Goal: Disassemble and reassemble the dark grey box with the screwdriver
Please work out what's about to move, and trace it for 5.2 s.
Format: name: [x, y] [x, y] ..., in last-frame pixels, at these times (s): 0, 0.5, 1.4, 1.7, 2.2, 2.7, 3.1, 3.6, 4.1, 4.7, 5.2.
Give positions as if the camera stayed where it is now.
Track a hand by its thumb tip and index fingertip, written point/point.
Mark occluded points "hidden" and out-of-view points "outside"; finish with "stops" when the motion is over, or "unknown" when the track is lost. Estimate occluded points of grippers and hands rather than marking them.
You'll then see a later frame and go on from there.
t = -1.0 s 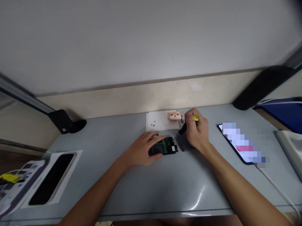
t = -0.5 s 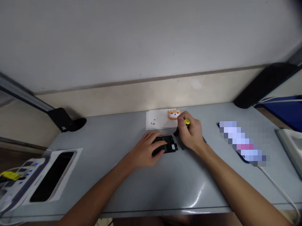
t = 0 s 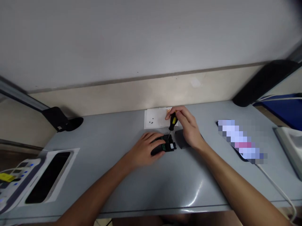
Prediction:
right hand: [176, 111]/[170, 116] [179, 107]/[174, 115] [179, 108]/[173, 114] [177, 111]/[178, 115] [179, 109]/[180, 115] [177, 111]/[178, 114] [175, 111]/[176, 115] stops

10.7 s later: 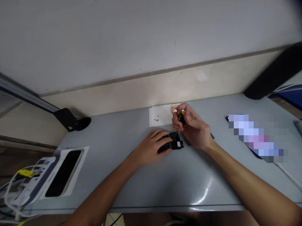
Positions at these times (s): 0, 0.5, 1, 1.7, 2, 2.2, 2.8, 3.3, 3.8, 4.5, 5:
black and yellow screwdriver: [181, 119] [182, 119] [190, 113] [201, 107] [198, 110] [172, 118] [163, 119] [161, 119] [165, 119] [166, 119] [168, 118]
left hand: [170, 148]/[173, 142] [170, 148]/[173, 142] [165, 138]/[166, 141] [172, 117]/[173, 118] [163, 119]/[166, 121] [158, 125]/[158, 133] [160, 129]/[159, 136] stops
right hand: [181, 110]/[181, 114] [182, 109]/[182, 114] [198, 101]/[192, 109] [215, 90]/[208, 99] [209, 95]/[203, 101] [176, 101]/[176, 108] [163, 106]/[165, 112] [164, 105]/[161, 113] [165, 104]/[167, 112] [169, 103]/[168, 112] [170, 103]/[167, 114]

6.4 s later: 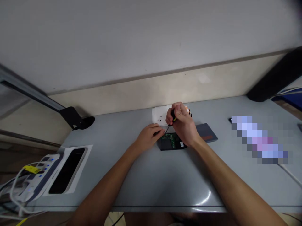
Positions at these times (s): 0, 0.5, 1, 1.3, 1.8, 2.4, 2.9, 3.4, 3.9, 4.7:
right hand: [175, 103]/[174, 112] [178, 99]/[172, 110] [174, 101]/[170, 111] [176, 101]/[172, 110] [176, 101]/[169, 110] [179, 101]/[172, 115] [179, 101]/[173, 114] [179, 101]/[172, 115] [178, 102]/[171, 116] [178, 104]/[170, 118]

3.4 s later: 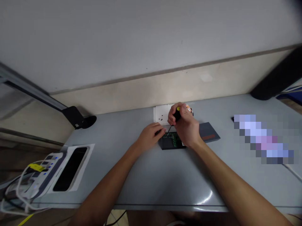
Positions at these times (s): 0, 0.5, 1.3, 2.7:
black and yellow screwdriver: [176, 117] [175, 117] [174, 118] [195, 106]
left hand: [166, 129]/[163, 136] [166, 129]/[163, 136] [166, 129]/[164, 136] [167, 126]/[167, 129]
right hand: [181, 100]/[174, 114] [180, 101]/[173, 115] [180, 102]/[172, 117] [213, 83]/[198, 103]

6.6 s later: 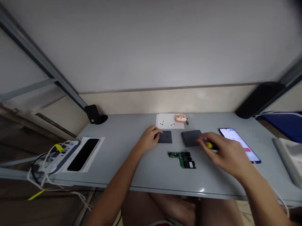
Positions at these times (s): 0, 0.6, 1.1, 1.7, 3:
black and yellow screwdriver: [213, 147] [196, 135] stops
dark grey box cover: [192, 138] [184, 136] [184, 136] stops
right hand: [200, 142]/[197, 137] [190, 134]/[184, 132] stops

